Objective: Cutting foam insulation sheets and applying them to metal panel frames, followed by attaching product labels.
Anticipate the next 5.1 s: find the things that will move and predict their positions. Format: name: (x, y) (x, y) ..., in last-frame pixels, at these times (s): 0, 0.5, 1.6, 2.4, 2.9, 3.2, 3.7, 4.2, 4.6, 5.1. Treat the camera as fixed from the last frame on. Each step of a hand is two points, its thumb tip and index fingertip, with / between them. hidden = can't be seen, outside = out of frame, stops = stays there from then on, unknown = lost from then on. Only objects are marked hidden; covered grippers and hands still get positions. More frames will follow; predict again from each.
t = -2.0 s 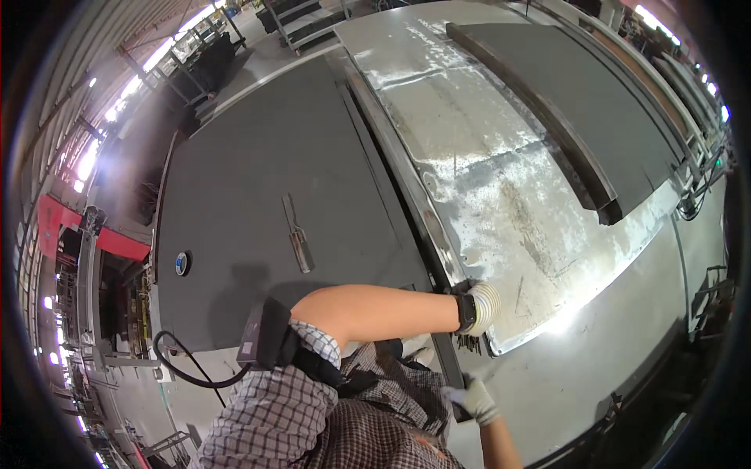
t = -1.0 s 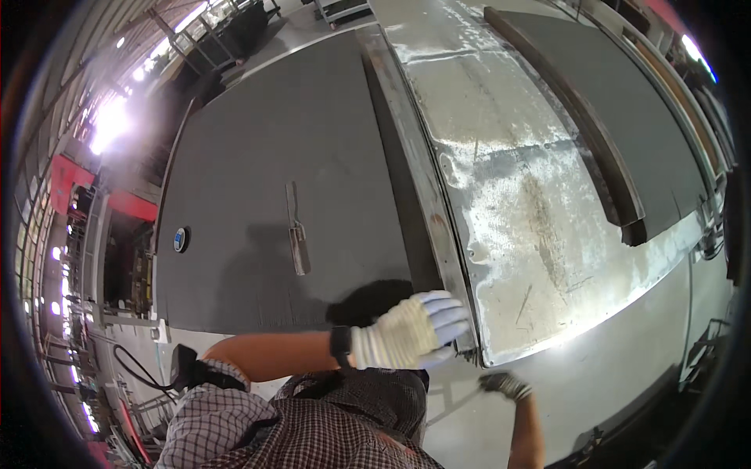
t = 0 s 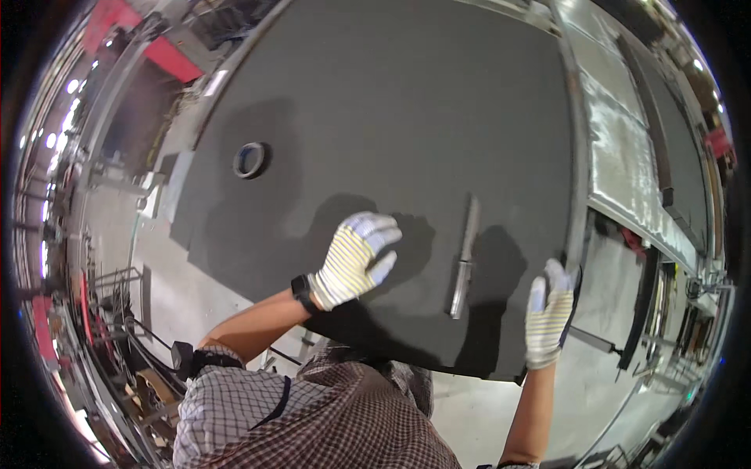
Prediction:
long-bladed knife: (465, 258) (494, 308) (321, 255) (312, 257) (314, 257) (312, 257) (313, 256) (309, 258) stops
tape roll with blue core: (249, 161) (275, 201) (198, 209) stops
left hand: (389, 256)/(397, 234) (303, 205)/(300, 194) (229, 269)/(232, 246) (211, 267)/(221, 261) (214, 269)/(223, 264) (216, 270)/(225, 265) (217, 272)/(228, 268) (219, 275)/(229, 272) stops
right hand: (538, 283)/(553, 265) (496, 321)/(514, 304) (352, 276)/(369, 266) stops

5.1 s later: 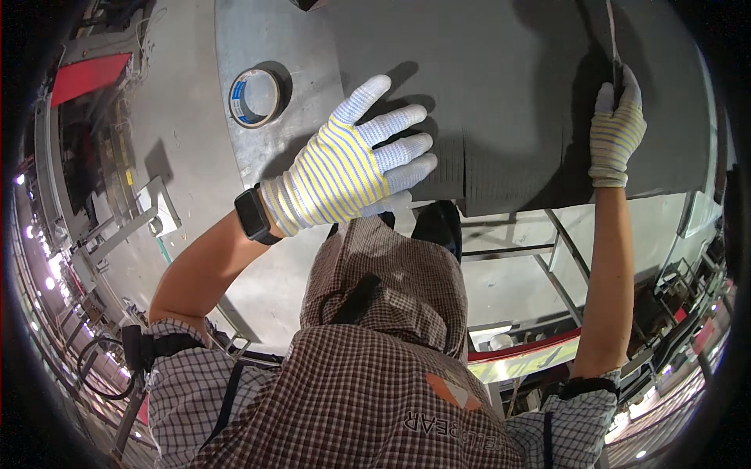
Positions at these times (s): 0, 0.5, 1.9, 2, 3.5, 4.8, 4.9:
long-bladed knife: (616, 55) (571, 31) (685, 131) (682, 127) (649, 149) (576, 148) (574, 145)
left hand: (390, 192)/(423, 165) (362, 183)/(389, 152) (651, 99)/(659, 86) (650, 98)/(658, 85) (641, 84)/(655, 82) (634, 68)/(643, 66) (634, 68)/(643, 66)
right hand: (609, 80)/(623, 66) (567, 62)/(582, 44) (666, 148)/(664, 151) (666, 145)/(664, 148) (652, 166)/(654, 158) (616, 155)/(611, 155) (616, 153)/(611, 153)

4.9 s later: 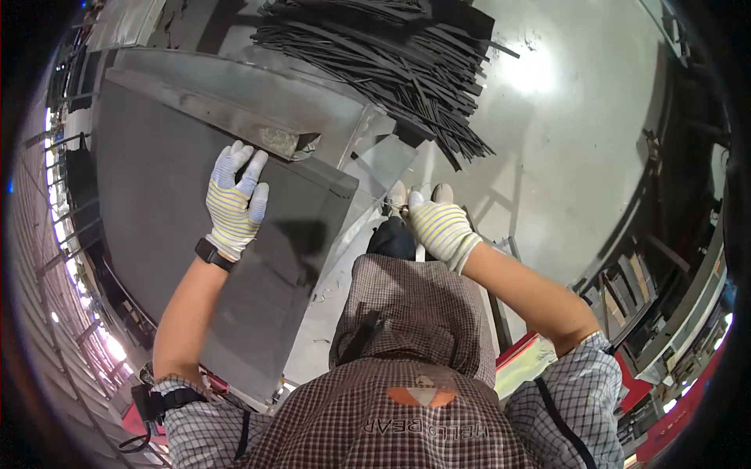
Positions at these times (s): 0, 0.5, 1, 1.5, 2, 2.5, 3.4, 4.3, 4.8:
long-bladed knife: (397, 208) (463, 260) outside stops
bundle of dark foam strips: (217, 129) (217, 129) (217, 129) (215, 133) (228, 107) (303, 150) (297, 51) (283, 92) (266, 284)
left hand: (263, 184)/(263, 153) (262, 185)/(264, 152) (268, 182)/(270, 151) (270, 184)/(266, 151) (342, 252)/(320, 218) (390, 146)/(390, 155) (248, 35)/(244, 30) (148, 98)/(145, 73) (119, 279)/(120, 269)
right hand: (399, 205)/(404, 200) (475, 259)/(482, 257) (332, 169)/(343, 152) (351, 180)/(358, 155) (369, 188)/(369, 148) (542, 293)/(535, 273) (579, 272)/(579, 240) (600, 216)/(601, 185) (571, 226)/(561, 196)

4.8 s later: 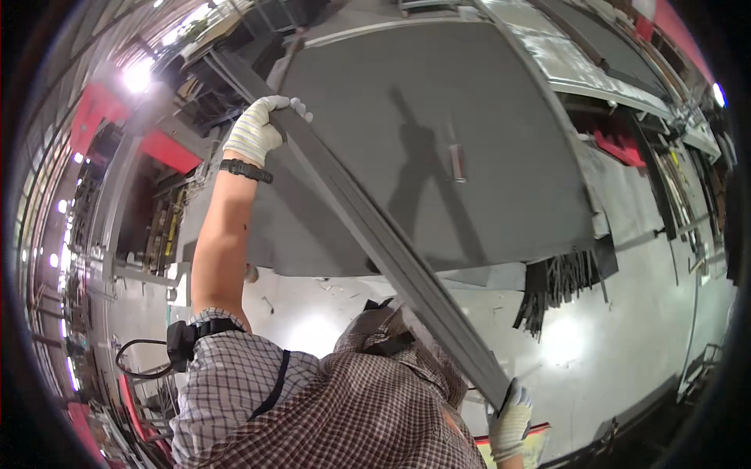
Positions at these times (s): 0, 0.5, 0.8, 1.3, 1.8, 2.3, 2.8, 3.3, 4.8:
bundle of dark foam strips: (366, 229) (332, 255) (343, 264) (338, 283) (349, 264) (353, 230) (356, 220) (354, 228) (362, 247)
left hand: (285, 97)/(291, 96) (312, 186)/(319, 177) (345, 193)/(346, 193) (337, 200)/(338, 200) (359, 192)/(360, 196) (358, 182)/(370, 162) (367, 218)/(358, 212) (357, 246)/(360, 240) (361, 285)/(363, 281)
right hand: (505, 406)/(518, 380) (416, 435)/(425, 416) (377, 441)/(387, 426) (364, 451)/(373, 439) (357, 440)/(369, 431) (356, 423)/(372, 408) (357, 405)/(372, 389) (360, 415)/(373, 397) (362, 378)/(377, 364)

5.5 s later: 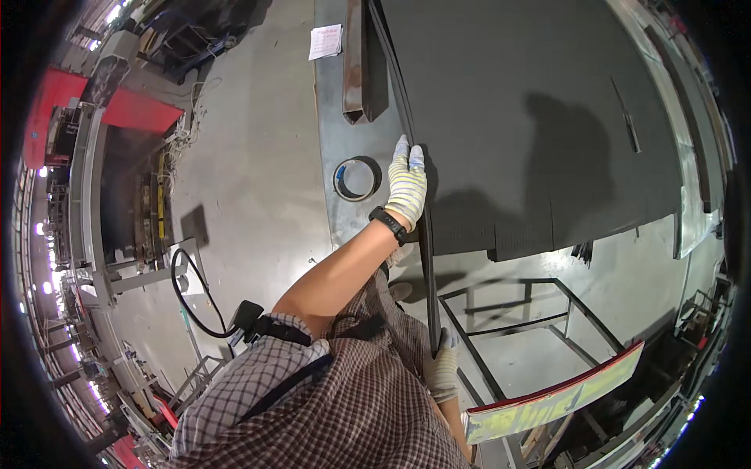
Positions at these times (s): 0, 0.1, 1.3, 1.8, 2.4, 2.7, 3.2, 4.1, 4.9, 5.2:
bundle of dark foam strips: (417, 158) (414, 158) (408, 148) (407, 142) (410, 146) (411, 154) (415, 149) (402, 151) (419, 148) (408, 143)
left hand: (415, 147)/(406, 136) (408, 124)/(402, 116) (393, 76)/(390, 74) (388, 51)/(382, 47) (395, 73)/(390, 68) (396, 89)/(395, 85) (390, 59)/(400, 56) (390, 45)/(382, 40) (394, 62)/(390, 62) (383, 67)/(379, 62)
right hand: (429, 352)/(444, 327) (429, 356)/(444, 331) (427, 355)/(444, 330) (428, 358)/(443, 333) (424, 359)/(441, 336) (425, 362)/(441, 339) (426, 366)/(442, 343) (421, 363)/(437, 341) (418, 346)/(443, 317) (423, 353)/(437, 326)

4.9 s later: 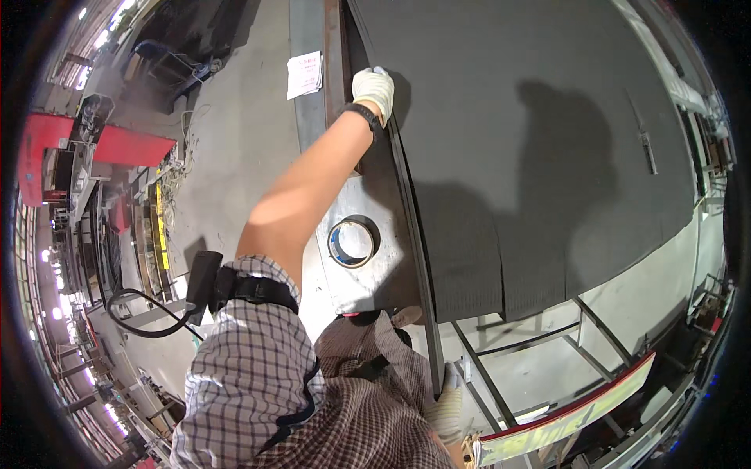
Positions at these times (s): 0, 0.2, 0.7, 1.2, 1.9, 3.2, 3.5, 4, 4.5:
bundle of dark foam strips: (406, 188) (393, 185) (399, 182) (385, 175) (404, 192) (410, 208) (409, 201) (409, 204) (404, 199)
rusty brown square tube: (336, 73) (336, 73) (336, 73) (336, 73) (350, 99) (369, 184) (383, 192) (371, 160) (379, 188)
left hand: (366, 82)/(362, 81) (354, 90)/(350, 84) (362, 96)/(362, 77) (360, 43)/(348, 50) (365, 181)/(340, 148) (398, 305)/(365, 262) (407, 311)/(374, 262) (396, 272)/(361, 220) (406, 323)/(372, 277)
right hand: (426, 391)/(449, 362) (432, 398)/(443, 372) (436, 391)/(452, 365) (438, 370)/(446, 349) (435, 365)/(447, 342) (428, 350)/(434, 342) (416, 337)/(424, 320) (427, 326)/(421, 325) (421, 322)/(417, 314)

